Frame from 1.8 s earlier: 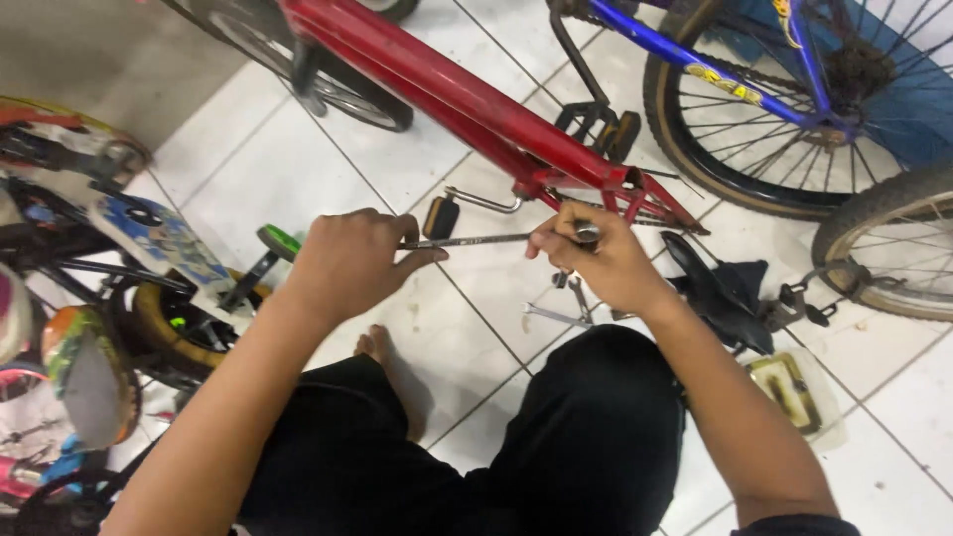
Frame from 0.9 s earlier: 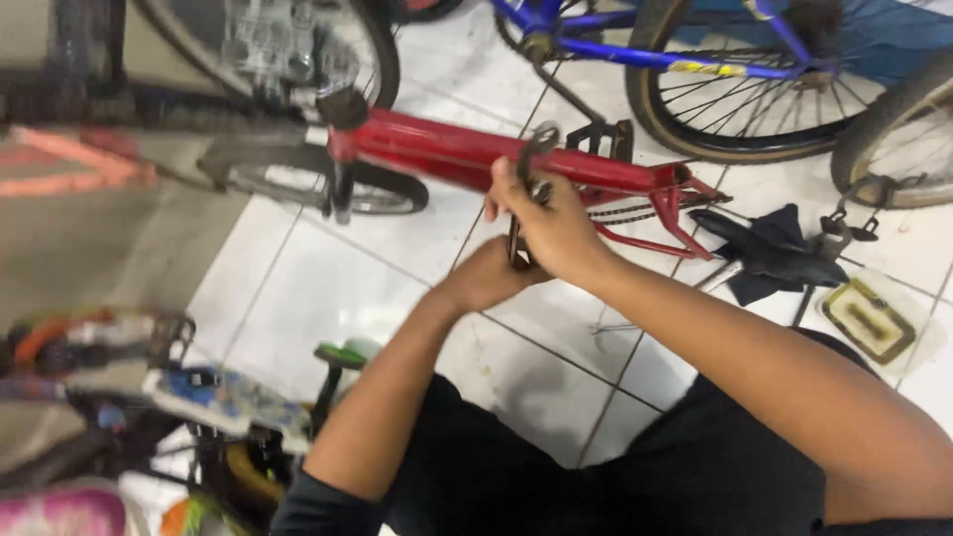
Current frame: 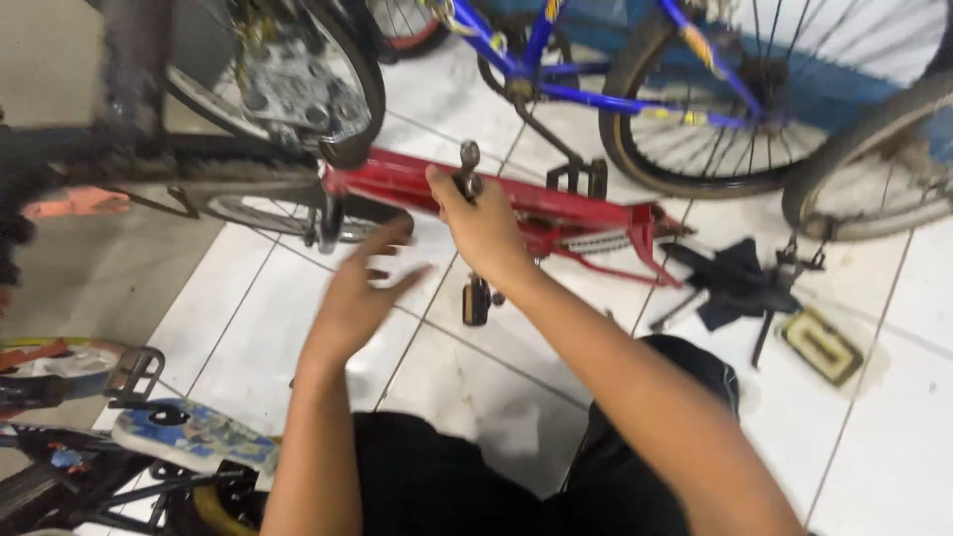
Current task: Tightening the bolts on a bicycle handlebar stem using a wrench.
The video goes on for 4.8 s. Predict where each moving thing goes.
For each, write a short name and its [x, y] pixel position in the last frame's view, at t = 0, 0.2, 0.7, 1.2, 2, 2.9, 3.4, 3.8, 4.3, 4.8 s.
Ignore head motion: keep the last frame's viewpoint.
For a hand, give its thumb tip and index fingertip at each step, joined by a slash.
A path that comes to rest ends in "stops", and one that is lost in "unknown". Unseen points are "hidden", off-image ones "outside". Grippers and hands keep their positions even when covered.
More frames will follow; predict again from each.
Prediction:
long silver ring wrench: [469, 186] [449, 183] [425, 193] [421, 197] [375, 175] [465, 163] [462, 169] [465, 152] [457, 153] [469, 152]
darker ring wrench: [469, 194] [451, 194] [428, 203] [427, 211] [386, 191] [472, 167] [466, 174] [468, 157] [462, 160] [472, 159]
black bicycle handlebar with grips and stem: [223, 127] [223, 127] [224, 115] [220, 117] [72, 22] [122, 24] [172, 46] [193, 24] outside [309, 29]
left hand: [430, 271]/[411, 229] [314, 218]/[185, 190] [204, 105]/[273, 97] [226, 105]/[266, 153] outside outside/[16, 532] outside unknown
right hand: [431, 179]/[444, 219] [403, 170]/[414, 213] [394, 189]/[413, 139] [406, 199]/[407, 153] [369, 195]/[388, 144] [352, 196]/[407, 172] [349, 204]/[398, 183] [356, 188]/[400, 165] [361, 188]/[407, 164] [381, 163]/[400, 145]

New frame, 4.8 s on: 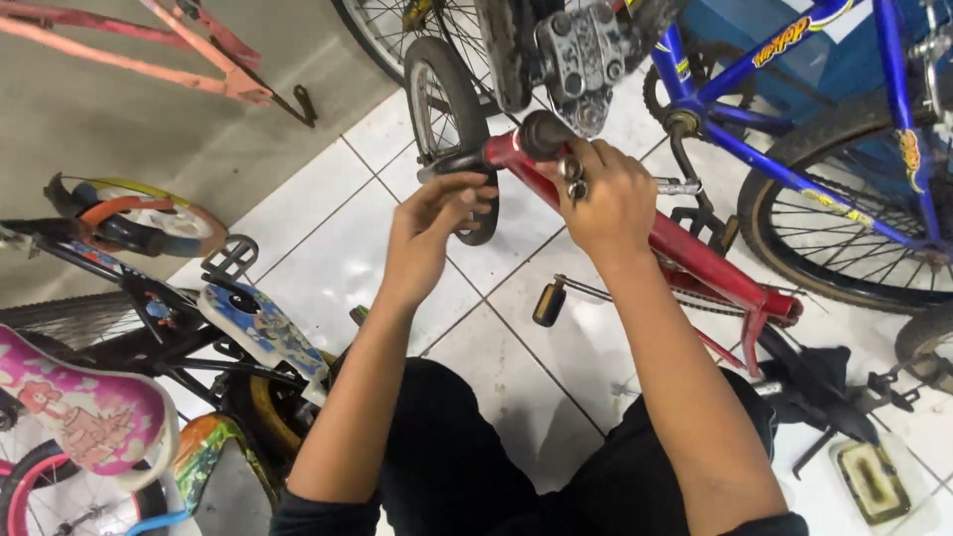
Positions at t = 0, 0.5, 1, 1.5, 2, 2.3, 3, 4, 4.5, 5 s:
long silver ring wrench: [640, 183] [657, 199] [664, 199] [701, 243] [677, 282] [594, 242] [627, 245] [642, 285] [652, 355] [631, 384]
darker ring wrench: [640, 191] [655, 204] [657, 203] [688, 243] [669, 285] [593, 254] [612, 260] [624, 294] [650, 359] [621, 379]
left hand: [473, 190]/[484, 176] [419, 127]/[421, 98] [525, 202]/[508, 187] [541, 207]/[530, 189] [564, 247]/[572, 227] [564, 249]/[569, 231] [541, 229]/[547, 224] [650, 332]/[622, 326] [625, 374]/[601, 377] [616, 380]/[599, 372]
right hand: [548, 162]/[571, 150] [554, 172]/[574, 142] [593, 160]/[582, 144] [592, 216]/[581, 188] [575, 233]/[581, 213] [563, 220]/[556, 209] [661, 87]/[621, 125] [734, 162]/[645, 178] [725, 354]/[675, 330] [678, 400]/[663, 399]

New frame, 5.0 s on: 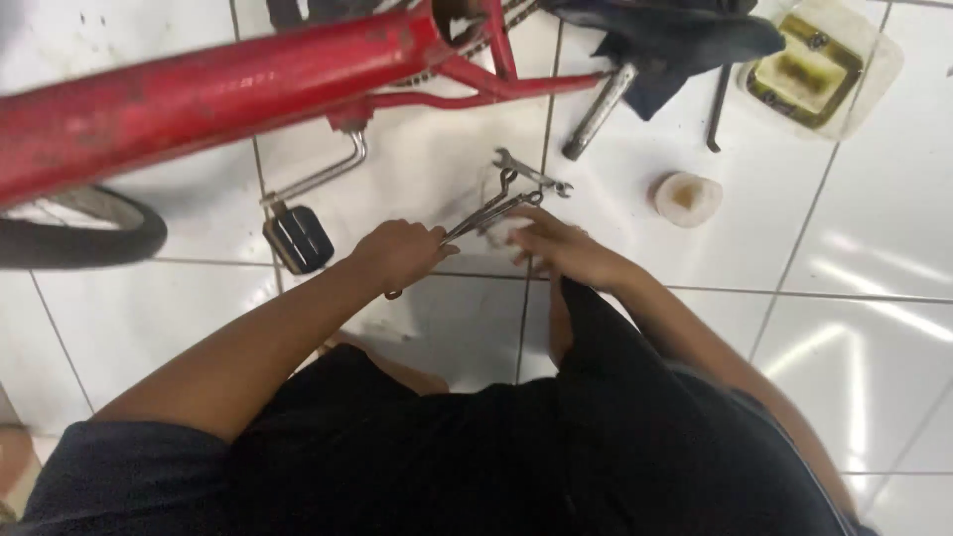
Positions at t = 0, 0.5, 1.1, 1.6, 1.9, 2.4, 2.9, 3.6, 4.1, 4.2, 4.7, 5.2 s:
long silver ring wrench: [469, 226] [435, 199] [423, 207] [446, 204] [439, 202] [429, 212] [435, 228] [449, 220] [397, 233] [379, 221] outside outside
darker ring wrench: [454, 232] [432, 168] [426, 166] [442, 159] [443, 154] [423, 166] [416, 169] [336, 263] stops
small open-end wrench: [503, 223] [503, 223] [504, 208] [529, 192] [519, 208] [487, 233] stops
left hand: [445, 244]/[430, 242] [405, 208]/[403, 190] [393, 214]/[381, 205] [436, 211]/[423, 200] [423, 198]/[419, 205] [402, 217]/[401, 217] [413, 235]/[418, 228] [450, 227]/[438, 218] [401, 221]/[422, 222] [374, 219]/[404, 220] [17, 380]/[104, 393] outside
right hand: [508, 222]/[512, 211] [540, 210]/[538, 187] [533, 203]/[536, 197] [573, 189]/[567, 169] [542, 202]/[535, 166] [506, 223]/[496, 191] [496, 224]/[498, 209] [510, 203]/[503, 203] [418, 239]/[378, 207] [382, 246]/[334, 211] outside unknown

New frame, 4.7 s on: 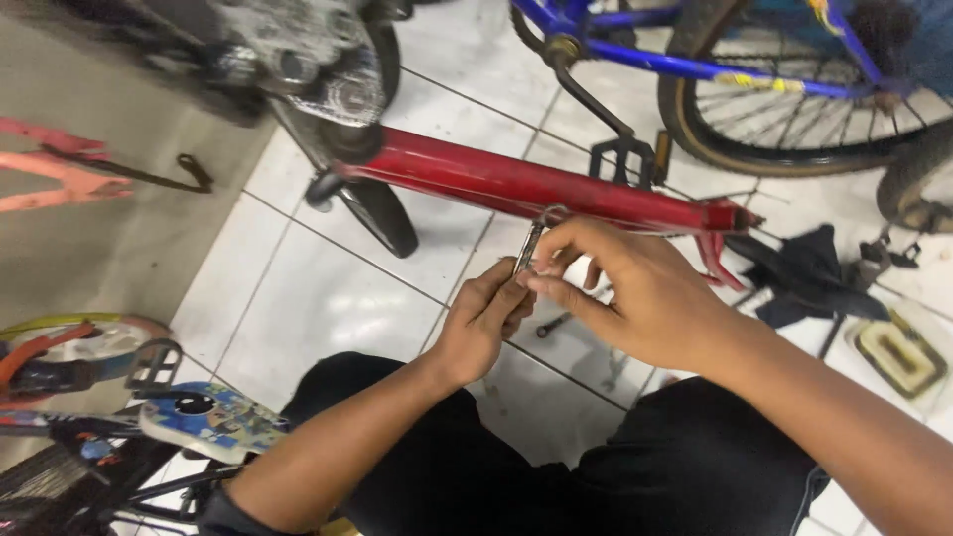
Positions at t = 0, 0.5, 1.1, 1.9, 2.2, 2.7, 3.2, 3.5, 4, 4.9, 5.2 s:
long silver ring wrench: [526, 256] [450, 198] [489, 197] [403, 190] [410, 201] [433, 205] [417, 200] [407, 227] [349, 221] [298, 218] [314, 191]
left hand: [528, 271]/[532, 298] [466, 221]/[494, 240] [412, 287]/[428, 214] [298, 187]/[361, 223] [370, 233]/[369, 208] [388, 226]/[403, 226] [393, 244]/[332, 209] [417, 266]/[397, 231] [345, 246]/[378, 220] [286, 177]/[331, 160] [298, 175]/[332, 144]
right hand: [539, 287]/[544, 274] [442, 160]/[427, 150] [572, 148]/[584, 128] [552, 112]/[491, 97] [547, 77]/[494, 81] [569, 67]/[514, 63] [519, 79]/[479, 115] [428, 148]/[419, 180] [376, 196]/[351, 178] [307, 122]/[322, 112] [319, 117]/[339, 88]

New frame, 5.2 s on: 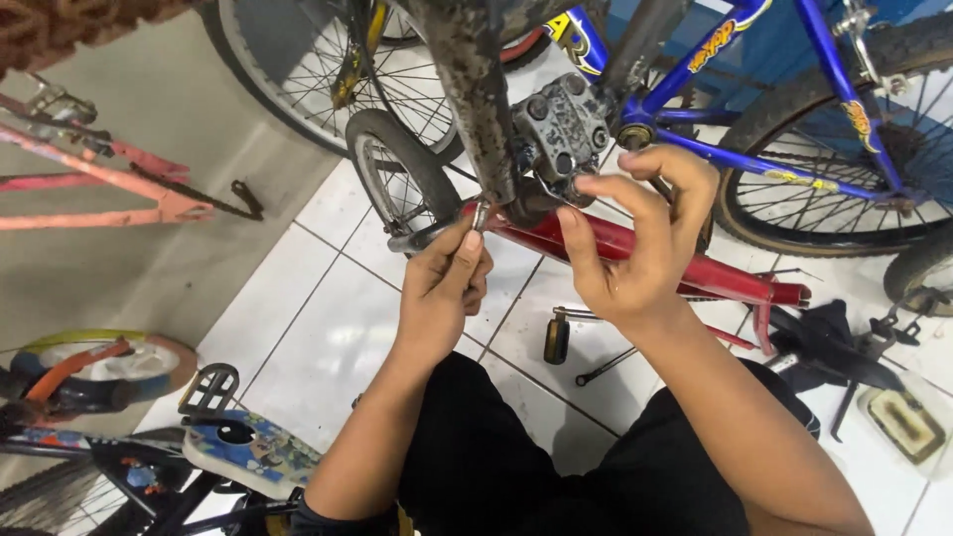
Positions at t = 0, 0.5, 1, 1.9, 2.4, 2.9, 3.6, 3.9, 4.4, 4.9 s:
long silver ring wrench: [474, 246] [514, 328] [673, 303] [779, 261] [785, 259] [772, 254] [683, 263] [597, 296] [501, 265] [479, 248]
left hand: [471, 233]/[488, 207] [508, 306]/[528, 247] [714, 268]/[732, 292] [659, 244]/[678, 245] [670, 258]/[681, 245] [668, 269]/[667, 240] [659, 299]/[661, 245] [629, 317]/[640, 280] [505, 255]/[520, 220] [501, 207]/[507, 241]
right hand: [564, 203]/[584, 183] [549, 260]/[543, 256] [735, 249]/[743, 210] [879, 235]/[877, 225] [884, 239]/[884, 223] [880, 237]/[882, 219] [776, 213]/[775, 239] [661, 240]/[628, 248] [609, 256]/[590, 250] [573, 194]/[563, 138]

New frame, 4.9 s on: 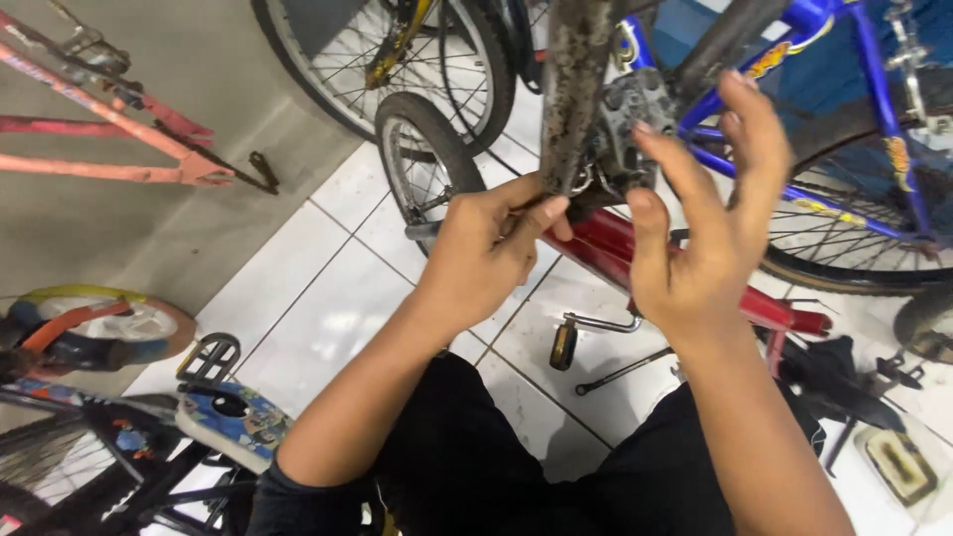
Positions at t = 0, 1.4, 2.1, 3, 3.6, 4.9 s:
long silver ring wrench: [529, 238] [543, 308] [502, 265] [461, 208] [458, 184] [482, 193]
left hand: [558, 199]/[558, 235] [591, 190]/[578, 213] [535, 176]/[546, 168] [545, 131]/[552, 151] [535, 75]/[541, 111] [536, 126]/[544, 149]
right hand: [648, 191]/[638, 134] [651, 187]/[636, 120] [654, 184]/[637, 121] [646, 182]/[676, 121] [648, 180]/[660, 151] [651, 176]/[652, 142]

